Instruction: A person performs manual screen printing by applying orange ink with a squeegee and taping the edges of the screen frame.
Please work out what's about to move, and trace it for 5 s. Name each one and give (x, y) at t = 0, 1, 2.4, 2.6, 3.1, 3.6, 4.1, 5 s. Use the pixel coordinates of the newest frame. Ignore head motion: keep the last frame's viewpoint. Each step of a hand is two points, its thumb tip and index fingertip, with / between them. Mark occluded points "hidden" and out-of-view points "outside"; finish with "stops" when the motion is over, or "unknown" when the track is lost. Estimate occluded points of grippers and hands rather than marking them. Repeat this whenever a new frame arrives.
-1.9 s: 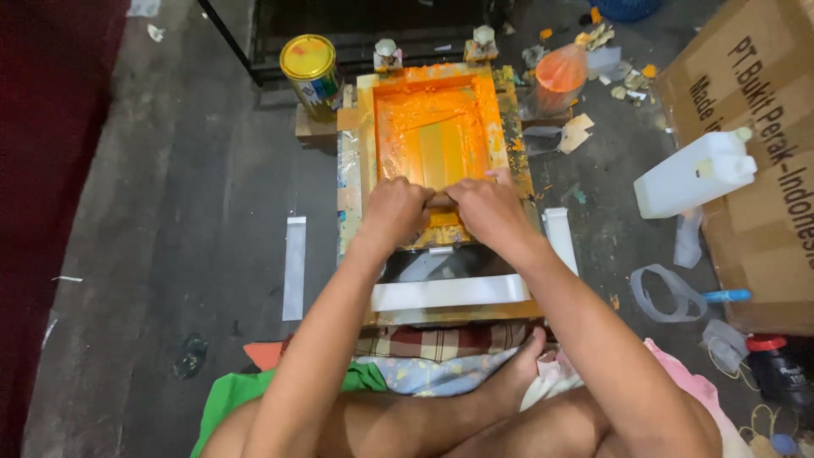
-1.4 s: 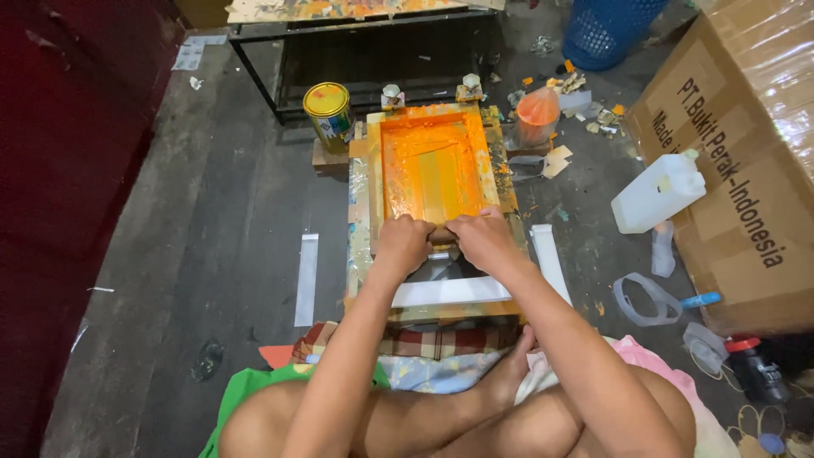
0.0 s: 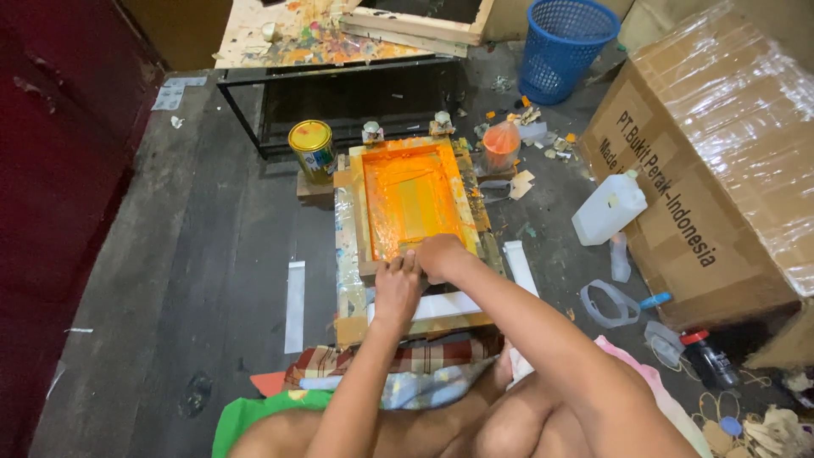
wooden squeegee: (417, 254) (424, 253) (471, 221) stops
translucent white strip: hidden hidden hidden hidden hidden hidden (432, 266) (383, 276)
left hand: (412, 272)/(418, 257) (419, 293)/(424, 251) (383, 270)/(382, 250) (383, 271)/(382, 251) (385, 268)/(384, 250) (383, 260)/(381, 247) (380, 248)/(380, 236) (378, 263)/(375, 248)
right hand: (437, 275)/(435, 265) (443, 261)/(436, 257) (471, 211)/(479, 213) (473, 213)/(483, 216) (470, 213)/(486, 214) (462, 215)/(465, 209) (437, 275)/(438, 275) (424, 285)/(418, 275)

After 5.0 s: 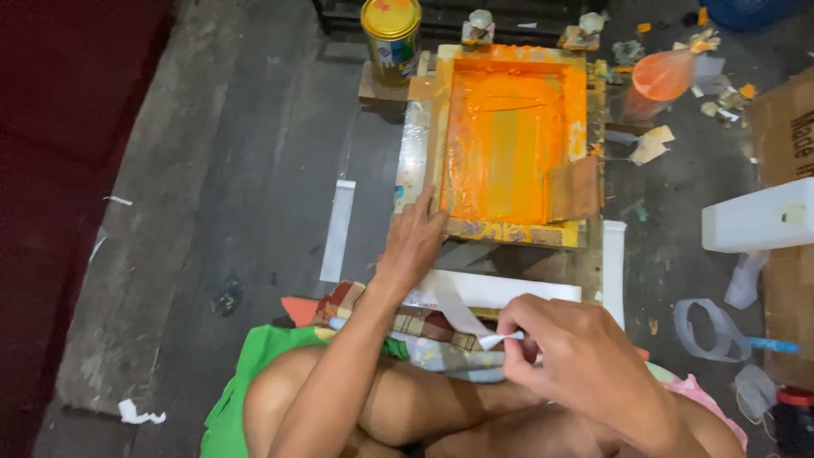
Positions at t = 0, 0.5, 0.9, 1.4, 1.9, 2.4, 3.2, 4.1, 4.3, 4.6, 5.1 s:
wooden screen frame with orange ink: (509, 142) (493, 148) stops
translucent white strip: (460, 313) (395, 301) (334, 218) (342, 225) (342, 223) (340, 218) (334, 215) (327, 237) stops
stack of white strips: (496, 291) (496, 291) (496, 291) (496, 291) (496, 291) (496, 291) (496, 291) (465, 298) stops
left hand: (441, 236)/(442, 218) (424, 193)/(441, 217) (329, 237)/(338, 238) (329, 256)/(327, 252) (319, 249)/(313, 239) (338, 241)/(314, 235) (344, 231)/(317, 217) (421, 323)/(421, 315) (423, 318)/(420, 319) stops
right hand: (516, 345)/(513, 333) (426, 278)/(424, 261) (337, 171)/(337, 173) (345, 178)/(348, 175) (356, 173)/(357, 177) (346, 178)/(352, 174) (502, 317)/(498, 293) (496, 328)/(495, 329) (499, 330)/(496, 331) (498, 328)/(496, 324) (504, 327)/(504, 326)

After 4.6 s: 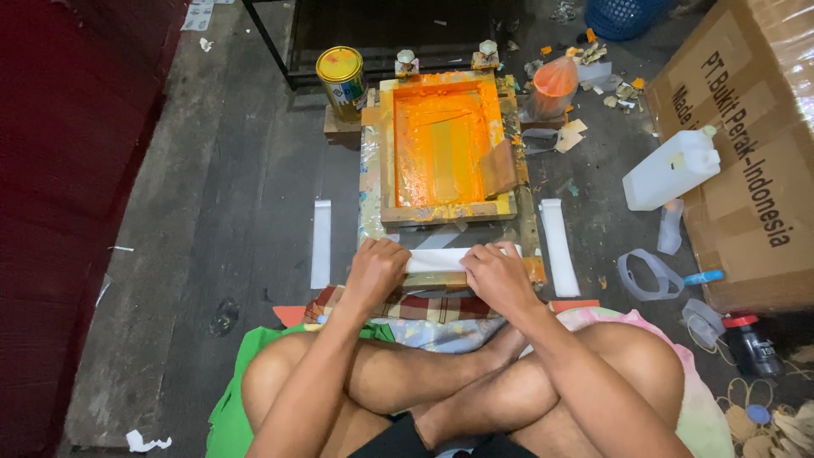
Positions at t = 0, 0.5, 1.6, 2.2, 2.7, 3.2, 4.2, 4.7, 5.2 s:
translucent white strip: hidden hidden (556, 211) (509, 230) (476, 247) (446, 233) (441, 219) stops
stack of white strips: (440, 261) (440, 260) (459, 257) (460, 258) (446, 257) stops
left hand: (407, 254)/(401, 262) (405, 264)/(403, 266) (446, 278)/(442, 237) (446, 272)/(441, 247) (439, 235)/(432, 217) (408, 217)/(410, 203) (408, 213)/(409, 192) stops
right hand: (468, 268)/(466, 268) (471, 265)/(472, 264) (591, 221)/(583, 216) (548, 243)/(538, 247) (514, 263)/(509, 263) (469, 259)/(465, 264) (448, 224)/(447, 228) (444, 238)/(440, 216) (445, 238)/(444, 215)

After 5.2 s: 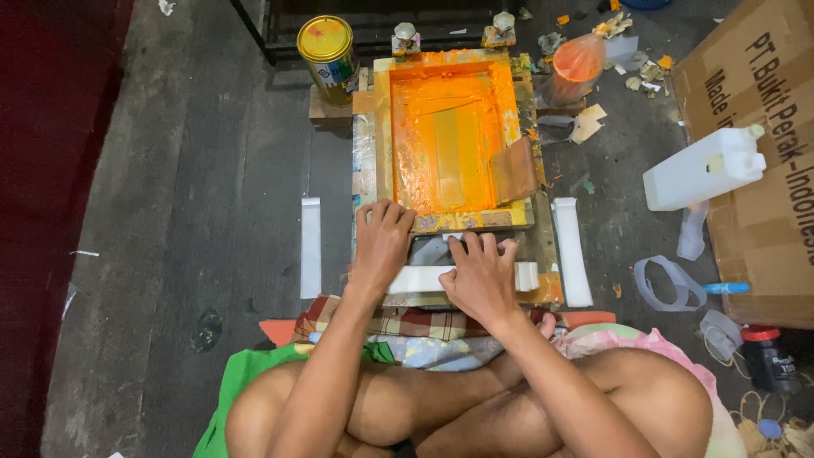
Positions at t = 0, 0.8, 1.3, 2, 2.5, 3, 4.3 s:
wooden squeegee: (514, 172) (514, 172) (514, 172) (514, 172) (514, 172) (510, 169) (448, 120)
left hand: (410, 236)/(412, 216) (409, 238)/(414, 216) (410, 304)/(411, 260) (403, 301)/(403, 273) (415, 250)/(407, 227) (416, 229)/(408, 212) (438, 118)/(438, 116)
right hand: (454, 269)/(452, 240) (453, 272)/(451, 239) (505, 305)/(500, 260) (502, 298)/(504, 269) (518, 207)/(542, 175) (508, 176)/(523, 165) (459, 110)/(455, 117)

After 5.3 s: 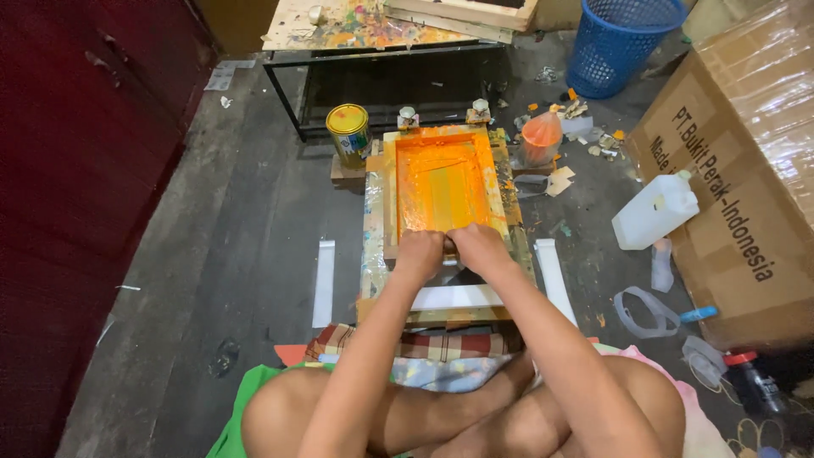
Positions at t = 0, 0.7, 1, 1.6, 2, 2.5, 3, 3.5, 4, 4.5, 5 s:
wooden squeegee: (448, 243) (446, 239) (446, 240) (447, 237) (446, 237) (444, 212) (438, 155) (443, 173) (446, 224) (449, 240) (448, 238)
left hand: (434, 247)/(436, 248) (443, 253)/(444, 234) (442, 256)/(444, 235) (441, 252)/(445, 233) (440, 245)/(444, 233) (439, 214)/(443, 204) (432, 145)/(434, 143) (434, 168)/(435, 172) (430, 234)/(437, 231) (436, 243)/(440, 242) (445, 248)/(445, 239)
right hand: (467, 248)/(459, 245) (457, 252)/(448, 238) (456, 254)/(448, 238) (456, 252)/(448, 237) (456, 245)/(447, 236) (456, 215)/(446, 204) (448, 160)/(440, 149) (456, 172)/(449, 176) (463, 228)/(454, 226) (467, 248)/(456, 240) (465, 253)/(450, 238)

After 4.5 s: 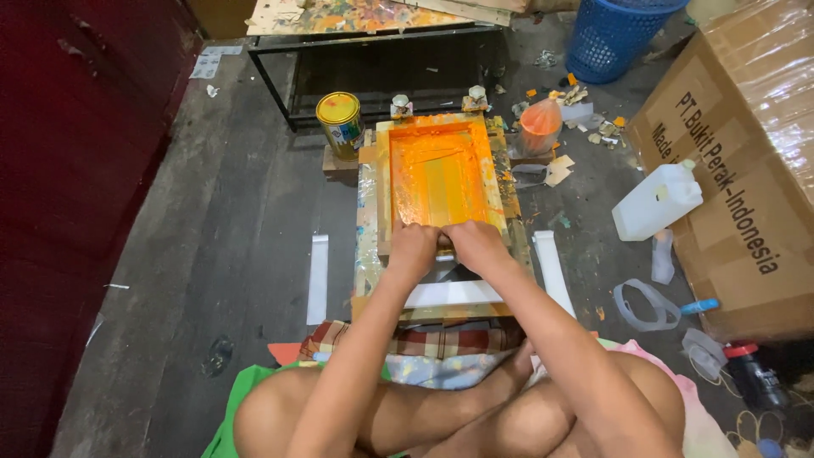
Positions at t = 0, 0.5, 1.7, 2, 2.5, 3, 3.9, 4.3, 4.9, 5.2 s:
wooden squeegee: (444, 238) (442, 236) (442, 234) (442, 233) (440, 192) (438, 147) (446, 214) (445, 231) stops
left hand: (431, 241)/(435, 239) (439, 247)/(440, 238) (444, 256)/(440, 230) (434, 244)/(441, 227) (430, 197)/(438, 182) (426, 150)/(432, 138) (427, 222)/(431, 223) (428, 241)/(432, 239) (438, 259)/(441, 233) (441, 257)/(444, 236)
right hand: (462, 246)/(451, 238) (460, 252)/(445, 237) (457, 253)/(444, 235) (456, 251)/(445, 230) (459, 200)/(441, 184) (454, 153)/(439, 141) (462, 217)/(448, 207) (464, 239)/(450, 224) (462, 258)/(447, 235) (463, 254)/(445, 234)

